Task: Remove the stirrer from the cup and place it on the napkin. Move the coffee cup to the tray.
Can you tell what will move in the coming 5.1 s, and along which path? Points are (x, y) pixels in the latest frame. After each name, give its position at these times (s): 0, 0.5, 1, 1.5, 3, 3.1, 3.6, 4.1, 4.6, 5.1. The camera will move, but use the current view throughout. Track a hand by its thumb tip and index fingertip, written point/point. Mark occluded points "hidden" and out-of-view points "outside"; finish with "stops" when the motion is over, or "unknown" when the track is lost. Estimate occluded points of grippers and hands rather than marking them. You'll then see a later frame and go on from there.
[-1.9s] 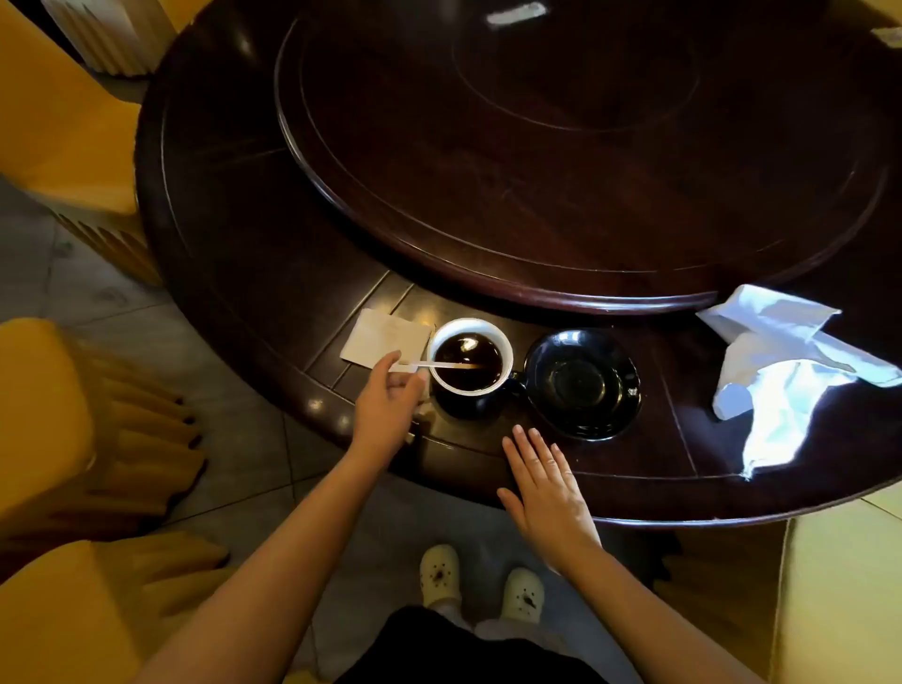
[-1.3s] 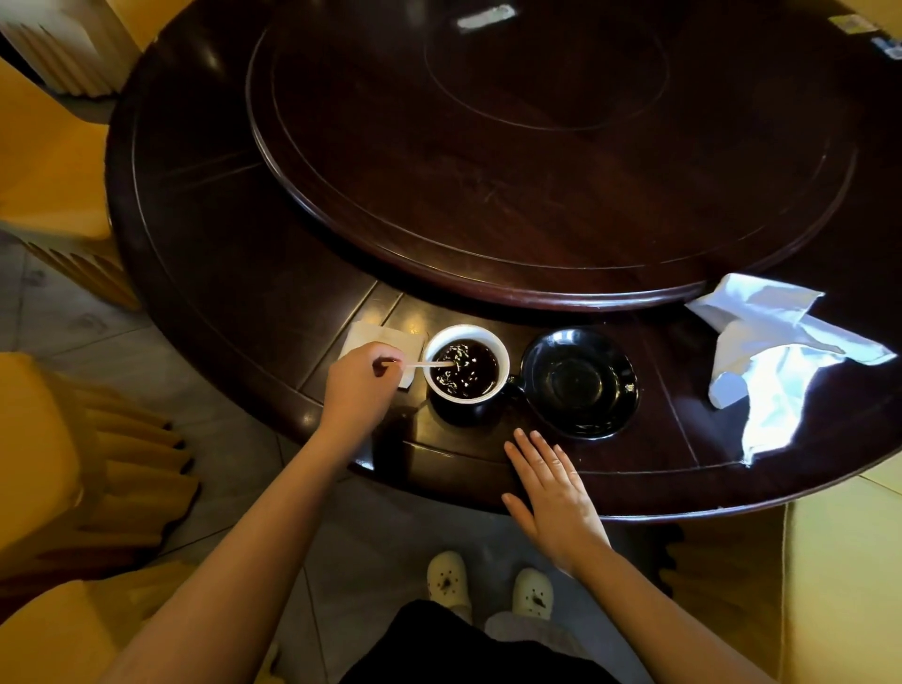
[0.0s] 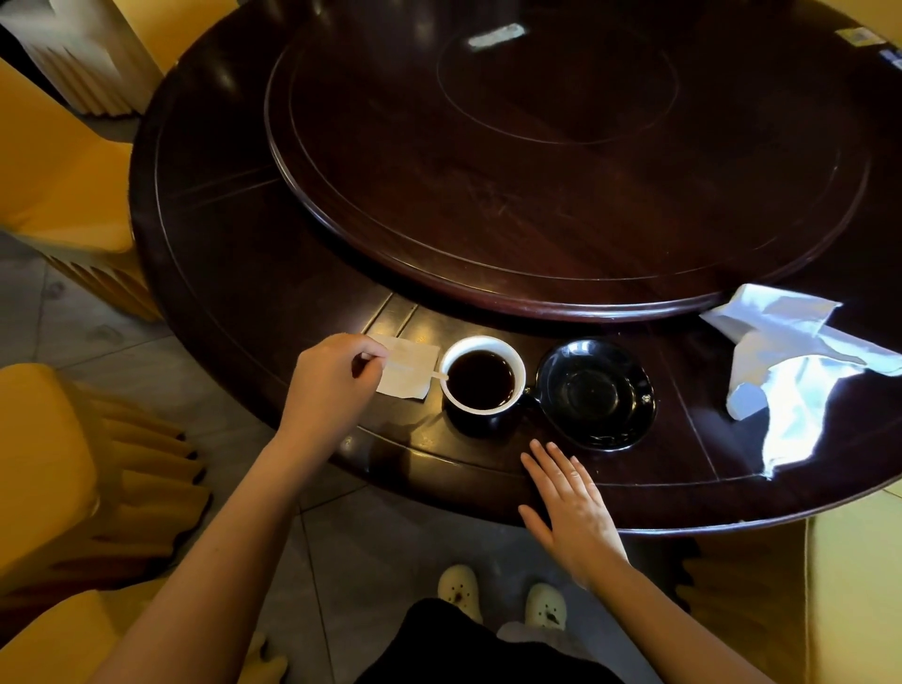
wooden stirrer: (404, 365) (364, 380) (378, 394) (383, 397) stops
black coffee cup with white interior: (482, 384) (482, 384) (482, 384) (482, 384) (482, 384) (482, 384) (483, 383) (486, 379) (562, 348) (610, 375)
left hand: (375, 353)/(385, 349) (336, 410)/(335, 399) (361, 424)/(357, 416) (371, 426)/(370, 420) (451, 459)/(425, 426) stops
right hand: (523, 493)/(535, 459) (522, 493)/(533, 458) (523, 493)/(534, 457) (522, 493)/(532, 459) (524, 393)/(518, 397) (526, 394)/(520, 404) (523, 398)/(520, 390) (533, 393)/(527, 390) (609, 368)/(604, 356) (658, 386)/(653, 386)

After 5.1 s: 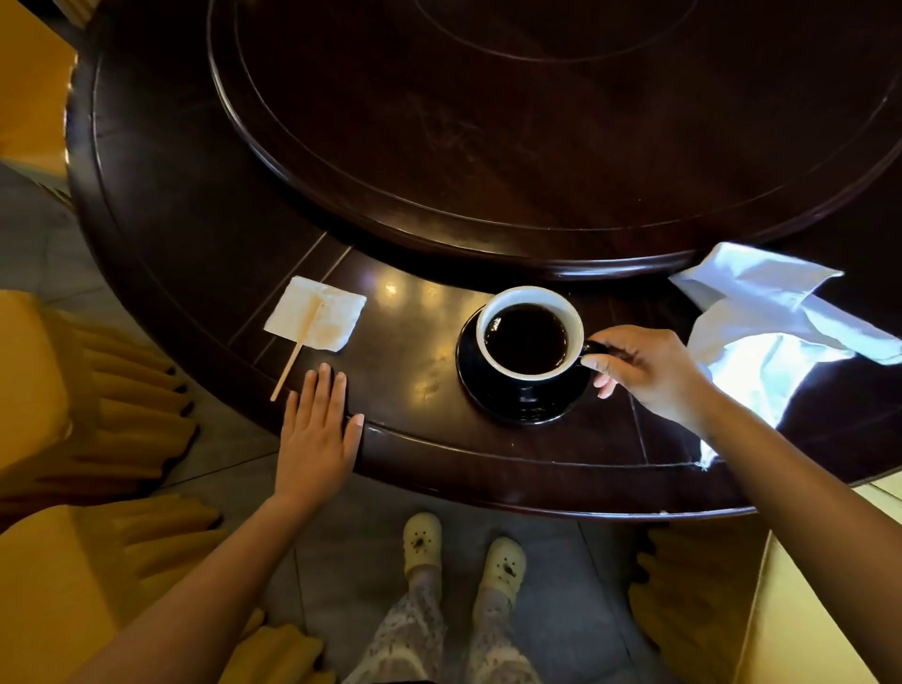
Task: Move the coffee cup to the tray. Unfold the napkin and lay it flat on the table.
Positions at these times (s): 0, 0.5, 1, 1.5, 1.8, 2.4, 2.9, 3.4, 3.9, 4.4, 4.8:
white cloth napkin: (764, 331) (764, 331) (764, 331) (764, 331) (764, 331) (764, 331) (764, 331) (753, 354) (779, 357) (887, 318) outside
left hand: (356, 414)/(336, 374) (381, 402)/(351, 365) (410, 404)/(386, 366) (410, 404)/(385, 365) (413, 402)/(388, 364) (428, 415)/(403, 373) (481, 455)/(462, 430) (745, 419)/(699, 396) (785, 329)/(725, 308) (780, 268)/(801, 288) (721, 239)/(741, 261)
right hand: (587, 355)/(581, 354) (588, 360)/(576, 352) (587, 355)/(576, 332) (581, 346)/(568, 329) (581, 347)/(571, 333) (587, 360)/(580, 327) (787, 322)/(752, 291) (777, 350)/(759, 346) (843, 292)/(812, 296) outside outside

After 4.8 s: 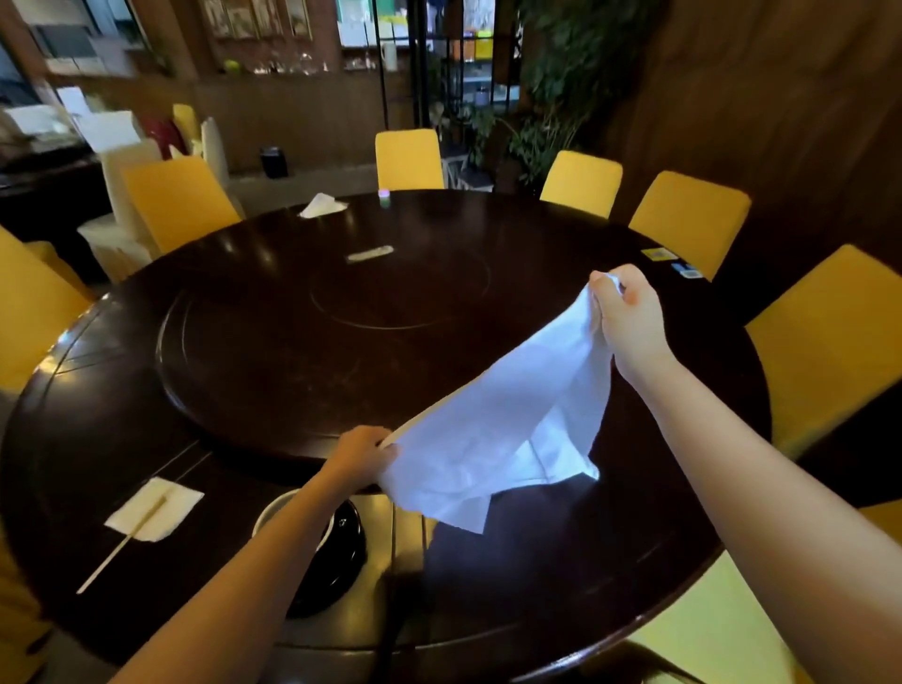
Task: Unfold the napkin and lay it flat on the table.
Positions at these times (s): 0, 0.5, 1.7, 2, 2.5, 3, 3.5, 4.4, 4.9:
white cloth napkin: (507, 423) (508, 390) (611, 569) (524, 527) (491, 459) (490, 455) (494, 459) (503, 462) (502, 464)
left hand: (393, 447)/(390, 461) (389, 298)/(416, 299) (532, 405)/(536, 406) (461, 418)/(460, 429) (387, 376)/(387, 383) (430, 396)/(416, 381) (408, 394)/(392, 381) (422, 552)/(399, 538) (520, 578)/(508, 551)
right hand: (596, 276)/(603, 298) (649, 265)/(643, 286) (664, 365)/(676, 388) (589, 379)/(595, 401) (560, 341)/(566, 351) (452, 401)/(455, 394) (558, 385)/(570, 369) (603, 503)/(606, 480) (610, 613)/(580, 565)

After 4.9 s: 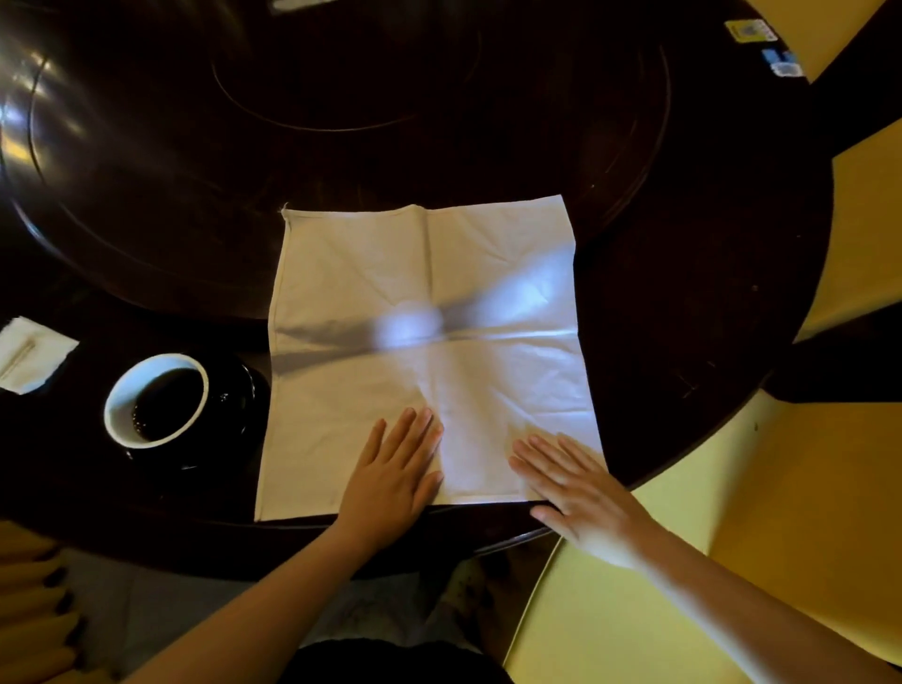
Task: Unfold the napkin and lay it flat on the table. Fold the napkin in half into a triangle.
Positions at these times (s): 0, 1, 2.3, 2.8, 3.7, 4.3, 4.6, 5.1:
white cloth napkin: (428, 341) (388, 325) (363, 303) (405, 289) (527, 402) (533, 382) (520, 376) (530, 371)
left hand: (436, 465)/(433, 430) (382, 283)/(388, 295) (290, 214)/(299, 208) (358, 162)/(364, 155) (509, 307)/(518, 307) (501, 250)/(508, 247) (488, 253)/(492, 246) (515, 287)/(515, 254)
right hand: (531, 507)/(512, 455) (402, 252)/(399, 256) (346, 224)/(355, 211) (484, 272)/(494, 262) (678, 402)/(687, 412) (723, 411)/(743, 429) (756, 390)/(765, 393) (757, 362)/(758, 376)

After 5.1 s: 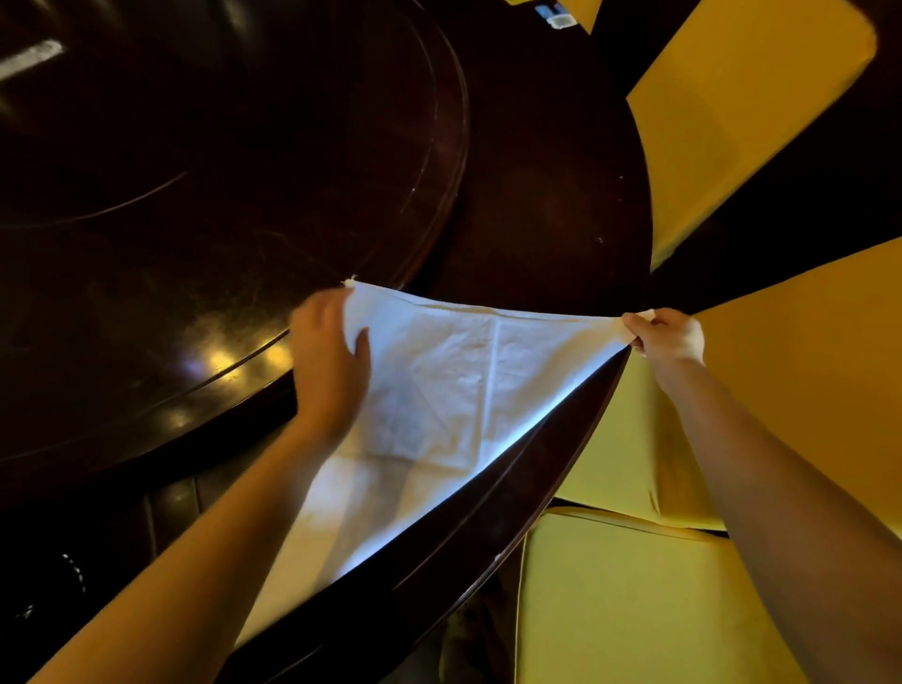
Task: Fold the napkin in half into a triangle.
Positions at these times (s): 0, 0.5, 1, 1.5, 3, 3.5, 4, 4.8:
white cloth napkin: (416, 409) (402, 406) (413, 411) (420, 404) (456, 445) (389, 515) (375, 514) (382, 494)
left hand: (362, 330)/(348, 294) (405, 520)/(412, 473) (314, 620)/(333, 528) (250, 576)/(273, 553) (343, 463)/(334, 460) (264, 607)/(246, 609) (302, 538)/(279, 493) (355, 574)/(327, 528)
right hand: (627, 313)/(632, 327) (434, 450)/(425, 400) (435, 452)/(426, 395) (430, 511)/(405, 483) (501, 523)/(524, 547) (476, 546)/(489, 543) (416, 584)/(420, 521) (418, 454)/(408, 400)

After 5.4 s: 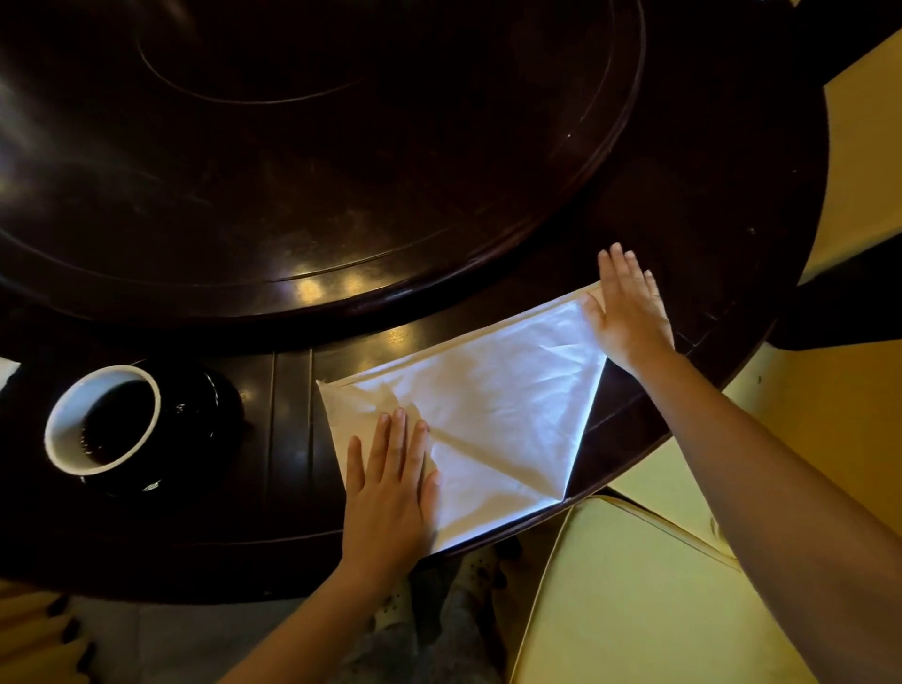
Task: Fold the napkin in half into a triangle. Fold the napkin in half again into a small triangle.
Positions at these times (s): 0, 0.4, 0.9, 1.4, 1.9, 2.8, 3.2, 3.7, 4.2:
white cloth napkin: (472, 416) (467, 418) (431, 441) (422, 441) (436, 444) stops
left hand: (432, 471)/(416, 425) (432, 478)/(428, 427) (374, 443)/(367, 403) (340, 386)/(355, 364) (348, 388)/(351, 389) (393, 398)/(390, 354) (371, 396)/(366, 357) (389, 414)/(386, 370) (355, 417)/(349, 378)
right hand: (587, 294)/(611, 253) (569, 359)/(597, 357) (459, 404)/(446, 374) (454, 429)/(458, 416) (549, 475)/(547, 475) (464, 432)/(493, 395) (515, 433)/(546, 389) (459, 386)/(473, 341) (524, 430)/(532, 427)

